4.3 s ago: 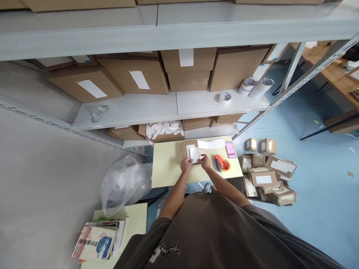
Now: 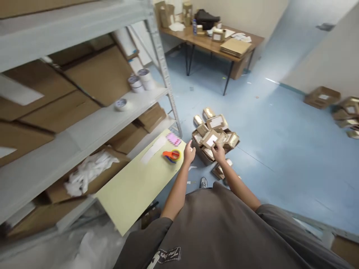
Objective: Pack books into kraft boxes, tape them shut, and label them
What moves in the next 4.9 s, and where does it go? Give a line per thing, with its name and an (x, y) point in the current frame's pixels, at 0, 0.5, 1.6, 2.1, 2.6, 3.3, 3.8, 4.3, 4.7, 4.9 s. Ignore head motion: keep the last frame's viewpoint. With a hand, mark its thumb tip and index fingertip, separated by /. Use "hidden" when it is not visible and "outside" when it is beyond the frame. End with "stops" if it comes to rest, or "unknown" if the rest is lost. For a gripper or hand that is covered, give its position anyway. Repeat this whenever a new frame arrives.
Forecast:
orange and blue tape dispenser: (172, 156) (172, 156) (170, 152) (150, 153) (130, 162) (119, 167) (113, 133) (106, 126) (111, 124) (111, 124)
left hand: (194, 148)/(192, 140) (129, 178)/(123, 172) (158, 170)/(155, 166) (130, 160)/(132, 155) (104, 176)/(111, 173) (71, 188)/(84, 182) (81, 177)/(74, 173) (95, 181)/(97, 178) (105, 183)/(105, 180) (112, 204)/(109, 201)
right hand: (211, 147)/(211, 141) (155, 158)/(153, 150) (168, 158)/(168, 153) (152, 160)/(153, 154) (130, 172)/(131, 163) (117, 177)/(119, 167) (115, 138)/(110, 131) (108, 130)/(101, 125) (114, 147)/(108, 144) (124, 174)/(119, 175)

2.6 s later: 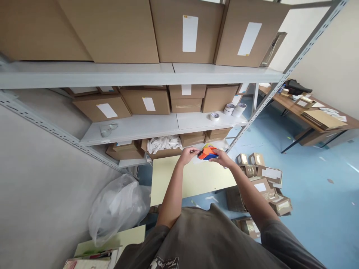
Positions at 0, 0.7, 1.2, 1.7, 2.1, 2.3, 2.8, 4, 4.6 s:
orange and blue tape dispenser: (208, 153) (200, 152) (203, 128) (198, 122) stops
cream book with red and blue cover art: (84, 265) (84, 265) (84, 265) (84, 265) (84, 265) (84, 265) (84, 265) outside outside
left hand: (200, 151)/(200, 152) (183, 145)/(186, 146) (183, 142)/(179, 137) (183, 150)/(182, 148) (186, 155)/(185, 153) (181, 172)/(178, 169) (135, 252)/(127, 252) outside outside
right hand: (208, 160)/(209, 154) (200, 156)/(201, 151) (204, 132)/(204, 126) (200, 125)/(198, 119) (199, 137)/(196, 133) (191, 158)/(187, 156) (154, 206)/(147, 204) outside outside

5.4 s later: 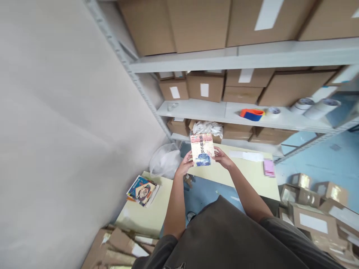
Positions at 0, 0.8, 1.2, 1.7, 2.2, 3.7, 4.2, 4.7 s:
cream book with red and blue cover art: (203, 149) (241, 141) (232, 130) (227, 131) (236, 132) (212, 151) (207, 151) (197, 146)
left hand: (195, 163)/(192, 151) (229, 146)/(228, 137) (235, 142)/(234, 130) (216, 135)/(218, 125) (225, 138)/(224, 129) (206, 153)/(206, 149) (202, 153)/(201, 152) (193, 148)/(192, 146)
right hand: (212, 158)/(211, 148) (250, 154)/(252, 142) (229, 145)/(233, 135) (232, 144)/(234, 136) (241, 145)/(242, 135) (216, 156)/(217, 154) (213, 153)/(213, 154) (202, 148)/(203, 149)

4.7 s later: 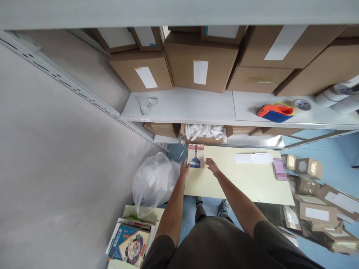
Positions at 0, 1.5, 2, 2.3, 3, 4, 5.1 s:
orange and blue tape dispenser: (275, 113) (272, 111) (276, 152) (270, 176) (273, 184) stops
left hand: (191, 161)/(188, 156) (253, 144)/(247, 135) (237, 156)/(234, 149) (235, 166)/(234, 159) (244, 188)/(241, 181) (152, 194)/(147, 190) (150, 194)/(146, 188)
right hand: (205, 161)/(205, 159) (271, 118)/(268, 111) (275, 160)/(274, 156) (269, 181)/(271, 180) (262, 179)/(258, 175) (164, 186)/(162, 178) (156, 189)/(157, 187)

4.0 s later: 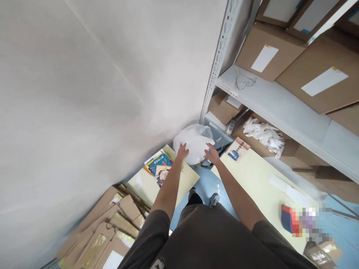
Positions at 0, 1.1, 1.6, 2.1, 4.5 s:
white foam wrapping sheet: hidden (196, 145) (214, 150) (253, 157) (242, 181)
left hand: (190, 148)/(186, 143) (189, 147)/(187, 141) (212, 158)/(211, 159) (245, 164)/(242, 164) (237, 187)/(236, 173)
right hand: (204, 149)/(204, 143) (196, 147)/(195, 147) (231, 158)/(230, 158) (278, 186)/(274, 187) (262, 196)/(261, 201)

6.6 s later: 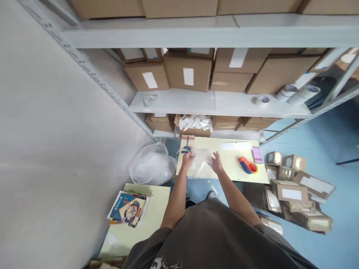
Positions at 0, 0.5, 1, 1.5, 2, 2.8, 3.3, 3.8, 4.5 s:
cream book with red and blue cover art: (187, 143) (187, 143) (187, 143) (187, 143) (187, 143) (187, 143) (187, 144) (179, 140) (188, 163)
white foam wrapping sheet: (201, 159) (215, 163) (216, 166) (213, 165) (214, 168) (225, 166) stops
left hand: (194, 156)/(195, 155) (201, 156)/(201, 161) (199, 164)/(195, 164) (195, 173)/(191, 163) (191, 174)/(188, 162) (195, 164)/(193, 155) unknown
right hand: (215, 152)/(211, 152) (231, 162)/(232, 164) unknown

